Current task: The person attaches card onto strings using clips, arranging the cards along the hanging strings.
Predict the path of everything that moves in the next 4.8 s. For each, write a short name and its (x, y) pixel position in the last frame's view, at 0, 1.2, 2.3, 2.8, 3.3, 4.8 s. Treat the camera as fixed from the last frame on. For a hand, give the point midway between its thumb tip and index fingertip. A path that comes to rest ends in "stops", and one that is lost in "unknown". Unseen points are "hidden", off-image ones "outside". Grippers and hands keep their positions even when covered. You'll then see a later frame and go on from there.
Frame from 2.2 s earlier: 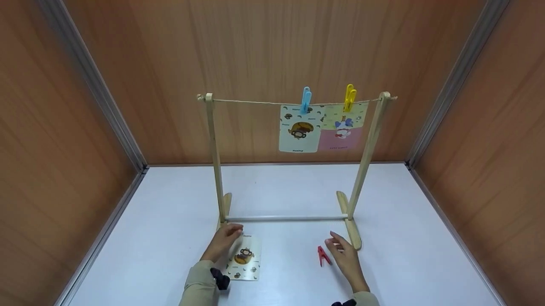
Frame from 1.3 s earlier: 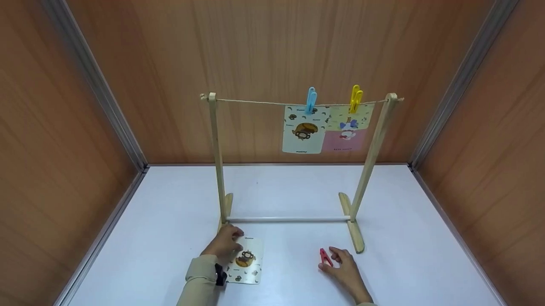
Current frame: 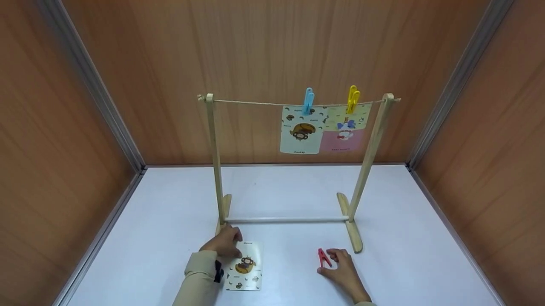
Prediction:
white monkey card: (244, 266) (251, 267) (251, 259) (250, 256) (248, 254) (249, 227)
red clothespin: (323, 257) (326, 253) (326, 254) (325, 254) (324, 255) (314, 232)
left hand: (238, 249) (240, 250) (237, 239) (236, 235) (235, 233) (232, 210)
right hand: (318, 262) (324, 254) (325, 250) (325, 249) (323, 249) (312, 226)

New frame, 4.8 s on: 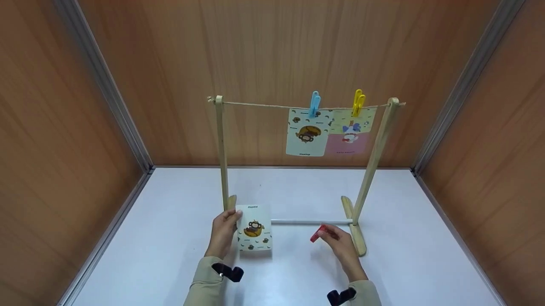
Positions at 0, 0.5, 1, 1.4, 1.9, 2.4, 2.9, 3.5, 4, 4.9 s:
white monkey card: (254, 227) (254, 221) (254, 212) (257, 204) (259, 192) (260, 180) (262, 170) (263, 157) (263, 147) (264, 135)
red clothespin: (318, 234) (314, 227) (311, 221) (306, 212) (301, 196) (296, 179) (291, 163) (286, 142) (282, 124) (280, 102)
left hand: (237, 210) (236, 204) (237, 196) (238, 188) (239, 178) (241, 165) (243, 154) (243, 140) (244, 128) (244, 116)
right hand: (316, 228) (312, 222) (309, 215) (306, 207) (299, 193) (295, 175) (291, 158) (287, 137) (283, 118) (281, 94)

